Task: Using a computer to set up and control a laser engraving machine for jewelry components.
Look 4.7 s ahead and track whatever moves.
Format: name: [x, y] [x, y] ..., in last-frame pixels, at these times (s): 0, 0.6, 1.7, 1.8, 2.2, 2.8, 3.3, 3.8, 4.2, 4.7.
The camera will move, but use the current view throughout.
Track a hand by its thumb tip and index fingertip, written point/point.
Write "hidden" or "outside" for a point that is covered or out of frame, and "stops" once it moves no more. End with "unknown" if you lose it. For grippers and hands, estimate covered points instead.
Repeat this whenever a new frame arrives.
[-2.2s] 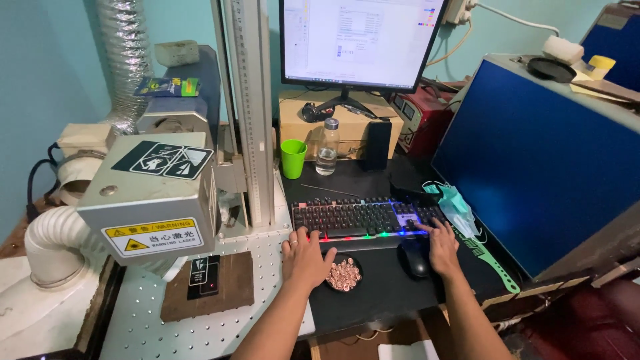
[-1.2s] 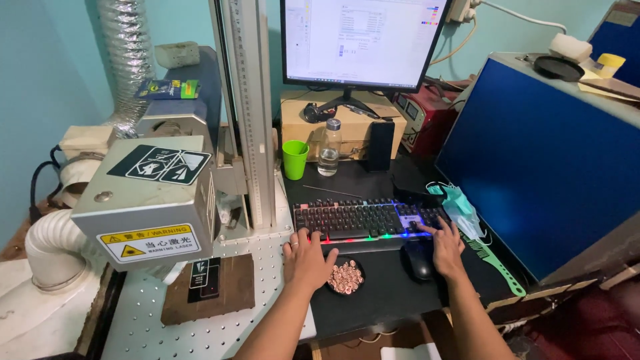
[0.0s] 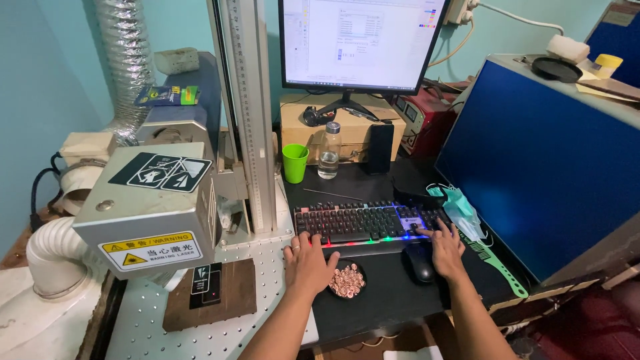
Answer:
right hand: [438, 227]/[417, 228] [438, 227]/[418, 226] [436, 227]/[416, 228] [438, 227]/[418, 226] [407, 264]/[412, 244] [409, 263]/[420, 246] [448, 234]/[441, 226] [436, 230]/[420, 227] stops

